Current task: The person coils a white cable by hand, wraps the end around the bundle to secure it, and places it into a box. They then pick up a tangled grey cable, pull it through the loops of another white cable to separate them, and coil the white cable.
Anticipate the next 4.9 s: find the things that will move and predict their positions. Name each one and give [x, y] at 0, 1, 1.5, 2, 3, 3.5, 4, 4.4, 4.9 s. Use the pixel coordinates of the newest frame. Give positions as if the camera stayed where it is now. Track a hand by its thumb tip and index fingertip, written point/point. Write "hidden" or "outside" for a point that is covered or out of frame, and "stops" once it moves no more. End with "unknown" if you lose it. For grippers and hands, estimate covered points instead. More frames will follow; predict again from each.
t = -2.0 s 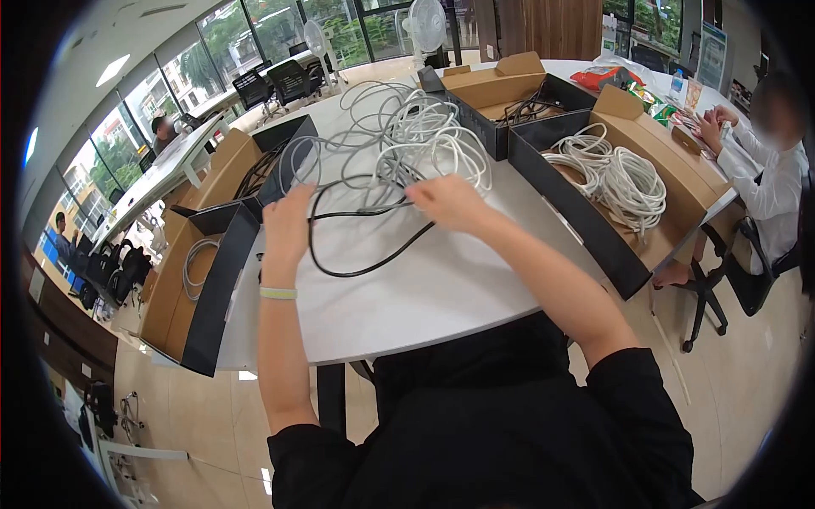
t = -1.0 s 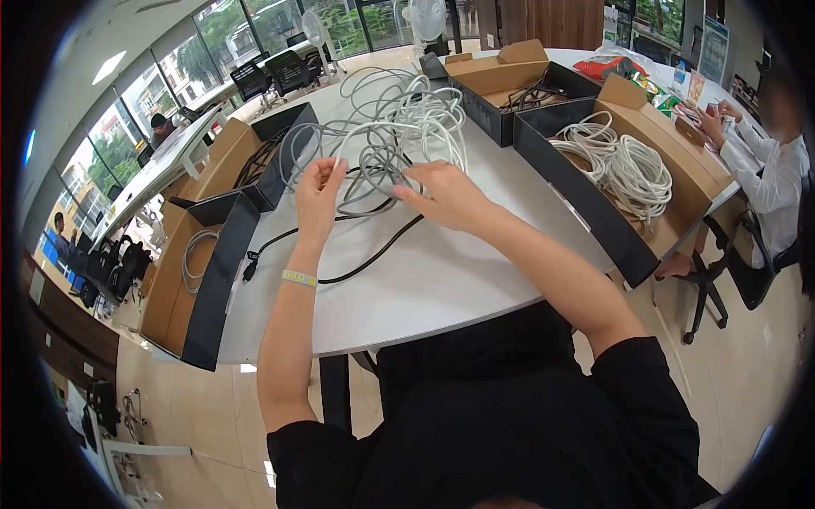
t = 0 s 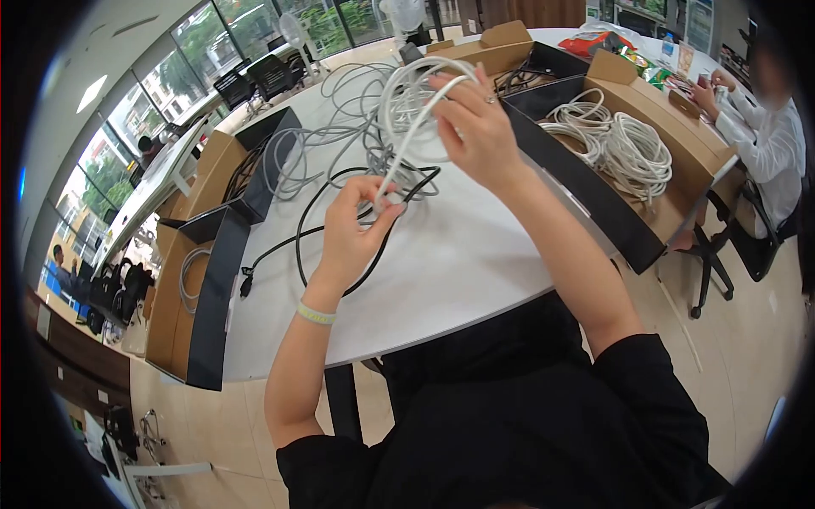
white cable: [424, 112] [431, 173] [450, 168] [444, 189] [393, 157] [411, 162] [417, 178] [396, 186] [449, 233]
left hand: [398, 209]/[382, 202] [356, 174]/[383, 176] [334, 182]/[369, 162] [371, 186]/[373, 163] [346, 183]/[374, 181] [379, 201]/[396, 177] [371, 183]/[389, 197] [336, 172]/[357, 184] [378, 194]/[392, 198]
right hand: [443, 117]/[435, 109] [363, 273]/[325, 278] [370, 226]/[334, 215] [496, 175]/[488, 168] [512, 180]/[497, 163] [489, 190]/[459, 178] [594, 181]/[568, 130] [738, 238]/[736, 219] [522, 222]/[506, 204]

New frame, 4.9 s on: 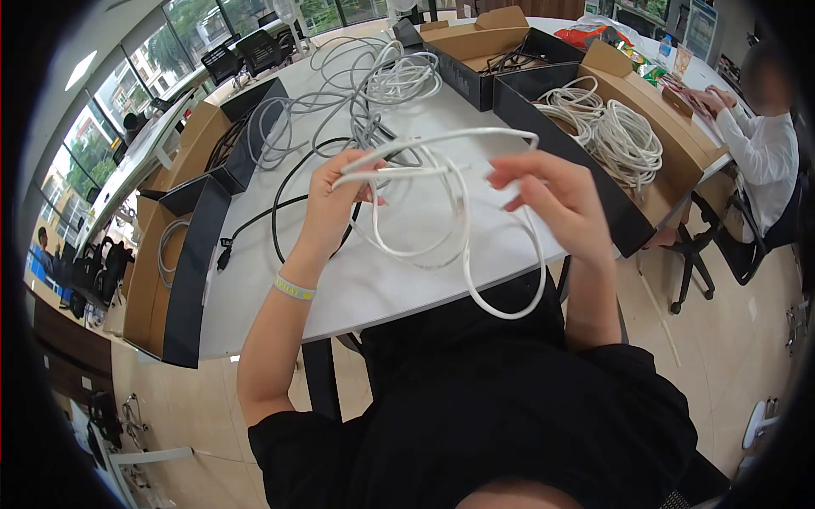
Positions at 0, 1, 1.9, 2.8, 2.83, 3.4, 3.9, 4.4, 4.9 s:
white cable: [436, 204] [454, 217] [452, 214] [460, 211] [461, 211] [463, 214] [475, 210] [486, 212] [481, 204]
left hand: [366, 159]/[379, 164] [410, 216]/[407, 203] [396, 185]/[403, 189] [406, 199]/[410, 195] [407, 198]/[410, 194] [417, 208]/[410, 188] [390, 186]/[394, 189] [416, 215]/[394, 184] [415, 201]/[407, 200]
right hand: [515, 191]/[499, 172] [480, 183]/[471, 188] [486, 187]/[474, 170] [480, 179]/[474, 171] [481, 178]/[476, 169] [483, 180]/[478, 172] [469, 208]/[471, 193] [488, 194]/[474, 208] [481, 198]/[466, 196]

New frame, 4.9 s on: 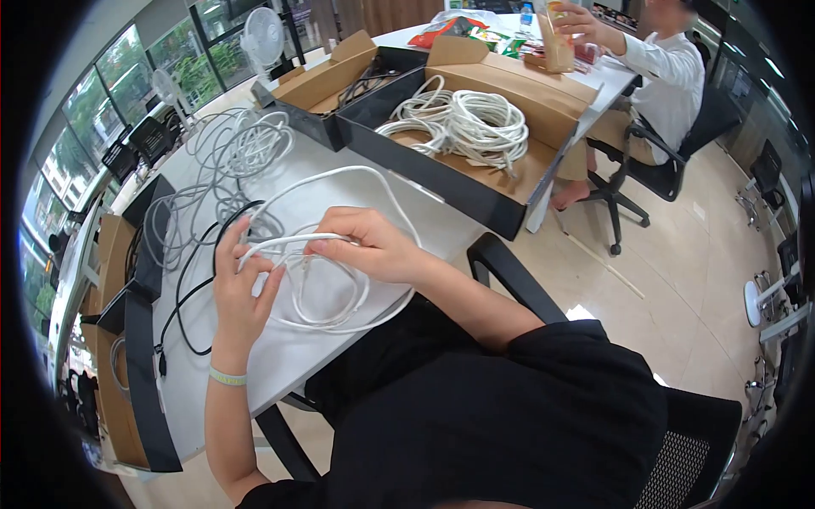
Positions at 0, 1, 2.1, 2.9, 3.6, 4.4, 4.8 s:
white cable: [331, 252] [327, 257] [334, 261] [335, 259] [329, 262] [295, 264] [287, 231]
left hand: [278, 269]/[269, 271] [275, 275]/[265, 277] [281, 275]/[281, 269] [276, 272]/[279, 259] [268, 274]/[268, 247] [209, 244]/[209, 223] [209, 238]/[202, 227]
right hand: [320, 251]/[311, 252] [316, 257]/[313, 246] [316, 262]/[309, 247] [318, 264]/[307, 245] [337, 260]/[298, 237] [372, 208]/[355, 205] [383, 202]/[368, 209]

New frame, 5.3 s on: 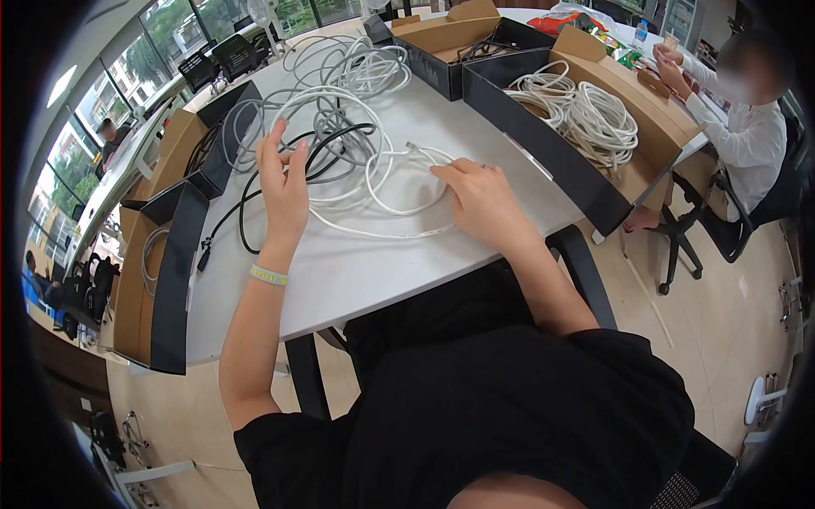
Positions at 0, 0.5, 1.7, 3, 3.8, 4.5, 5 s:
white cable: [376, 172] [373, 174] [387, 179] [413, 185] [393, 186] [381, 158] [380, 179]
left hand: [302, 144]/[284, 121] [303, 145]/[287, 124] [342, 161]/[316, 118] [371, 198]/[368, 148] [331, 178]/[326, 135] [285, 146]/[285, 139] [416, 229]/[403, 153]
right hand: [457, 197]/[446, 182] [443, 201]/[436, 199] [459, 190]/[460, 179] [475, 150]/[471, 136] [443, 186]/[441, 153] [544, 133]/[531, 138] [492, 154]/[477, 143]

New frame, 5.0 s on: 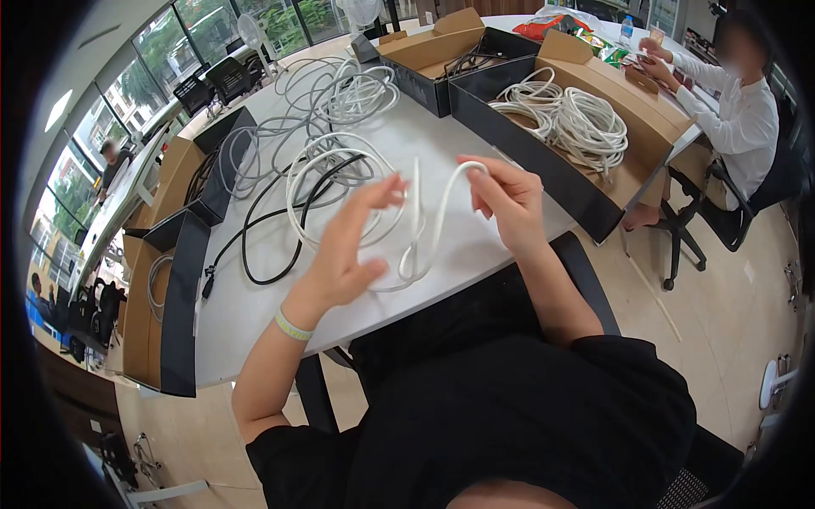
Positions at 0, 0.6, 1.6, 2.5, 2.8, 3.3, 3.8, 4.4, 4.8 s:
white cable: [369, 206] [371, 204] [376, 177] [381, 219] [378, 227] [387, 195] [371, 188] [380, 207] [369, 215]
left hand: [407, 252]/[390, 179] [370, 236]/[397, 187] [409, 272]/[402, 203] [360, 224]/[377, 260] [381, 264]/[379, 292] [393, 266]/[374, 266] [393, 265]/[385, 248] [376, 232]/[363, 233] [399, 257]/[369, 253]
right hand: [477, 173]/[461, 163] [445, 192]/[445, 156] [440, 198]/[434, 198] [436, 213]/[396, 210] [429, 218]/[448, 255] [397, 248]/[369, 216] [373, 278]/[399, 228] [396, 274]/[410, 248] [373, 304]/[411, 302]

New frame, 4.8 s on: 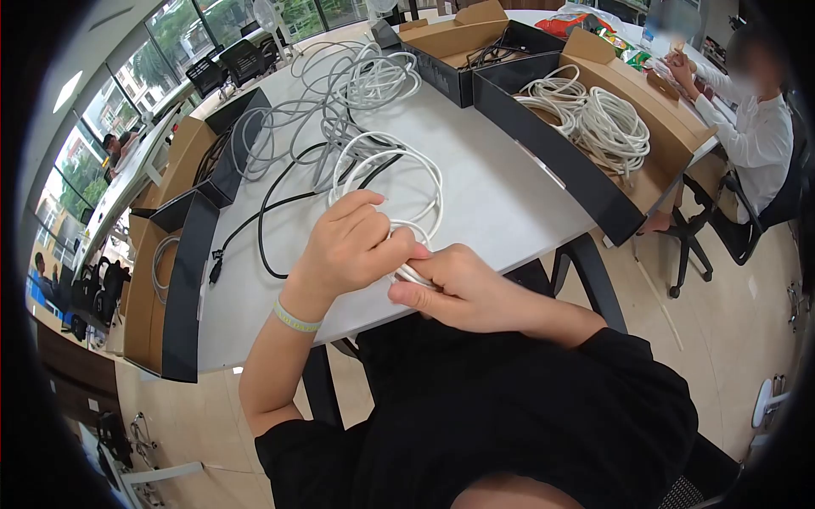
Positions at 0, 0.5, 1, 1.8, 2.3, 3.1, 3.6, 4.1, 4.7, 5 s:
white cable: [392, 204] [387, 259] [387, 229] [409, 213] [423, 230] [427, 198] [460, 176] [407, 202] [416, 234] [411, 232]
left hand: [421, 249]/[390, 244] [395, 263]/[375, 258] [415, 243]/[368, 248] [411, 256]/[371, 197] [366, 211]/[411, 216] [326, 178]/[366, 174] [436, 274]/[431, 253] [331, 180]/[354, 213] [367, 197]/[409, 198] [354, 182]/[409, 206]
right hand: [393, 298]/[430, 296] [409, 366]/[450, 327] [394, 320]/[431, 308] [397, 305]/[418, 289] [406, 308]/[449, 283] [412, 246]/[447, 251] [421, 219]/[453, 238] [393, 293]/[439, 274] [409, 286]/[431, 283] [420, 282]/[434, 279]

